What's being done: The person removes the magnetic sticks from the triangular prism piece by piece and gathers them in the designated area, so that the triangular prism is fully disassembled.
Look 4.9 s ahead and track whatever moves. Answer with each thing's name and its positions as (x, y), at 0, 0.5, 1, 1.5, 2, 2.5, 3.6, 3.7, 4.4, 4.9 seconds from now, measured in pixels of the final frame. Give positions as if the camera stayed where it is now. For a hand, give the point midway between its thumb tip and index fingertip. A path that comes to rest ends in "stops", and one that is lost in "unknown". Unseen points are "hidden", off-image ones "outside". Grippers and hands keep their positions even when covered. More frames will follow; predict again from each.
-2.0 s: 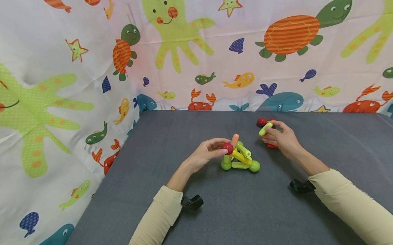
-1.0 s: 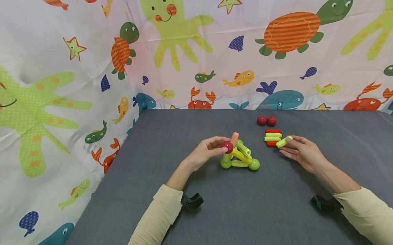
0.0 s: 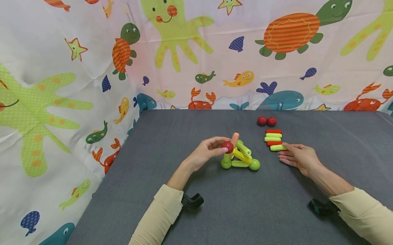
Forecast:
right hand: (283, 144) (284, 144) (283, 145) (286, 142) (285, 140) (279, 136) (253, 131) (250, 132) (244, 146) (241, 149)

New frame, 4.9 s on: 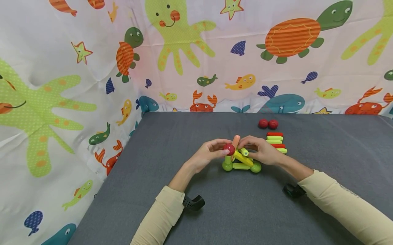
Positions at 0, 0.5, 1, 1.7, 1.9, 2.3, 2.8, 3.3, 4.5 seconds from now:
long lime green magnetic stick: (244, 151) (242, 146) (246, 136) (249, 130) (251, 130) (258, 130) (272, 133) (283, 137) (288, 152)
right hand: (242, 151) (241, 146) (244, 137) (247, 129) (250, 127) (259, 124) (274, 124) (287, 128) (294, 145)

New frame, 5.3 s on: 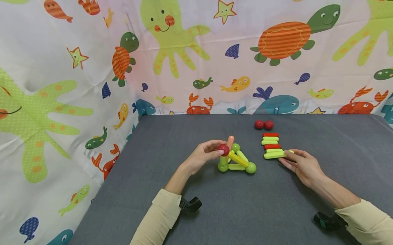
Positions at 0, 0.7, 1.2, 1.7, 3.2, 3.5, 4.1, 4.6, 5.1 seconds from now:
right hand: (285, 148) (287, 153) (286, 151) (273, 153) (253, 145) (247, 147) (236, 157) stops

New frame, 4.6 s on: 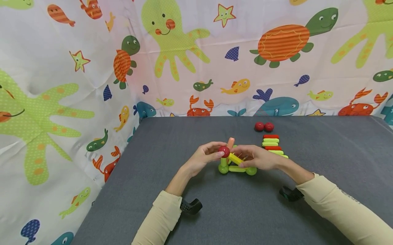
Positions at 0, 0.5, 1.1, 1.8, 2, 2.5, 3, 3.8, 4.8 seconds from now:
long yellow magnetic stick: (237, 160) (237, 160) (238, 160) (242, 157) (245, 156) (251, 156) (253, 151) (262, 145) (280, 152)
right hand: (234, 158) (234, 158) (236, 158) (241, 157) (244, 155) (249, 158) (250, 154) (263, 140) (285, 145)

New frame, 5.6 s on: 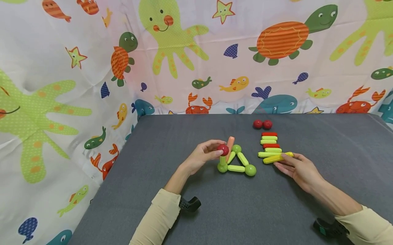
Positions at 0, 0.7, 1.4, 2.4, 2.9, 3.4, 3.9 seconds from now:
right hand: (283, 153) (288, 153) (283, 151) (273, 144) (261, 139) (250, 137) (241, 136)

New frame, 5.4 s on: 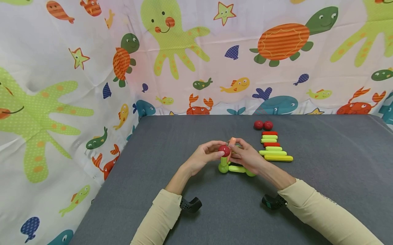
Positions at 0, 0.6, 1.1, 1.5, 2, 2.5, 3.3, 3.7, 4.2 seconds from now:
long peach magnetic stick: (232, 144) (233, 147) (241, 145) (251, 145) (267, 148) (278, 152) (280, 158) (280, 161) (279, 163)
right hand: (231, 143) (234, 139) (243, 136) (254, 135) (271, 137) (285, 144) (290, 151) (289, 154) (289, 157)

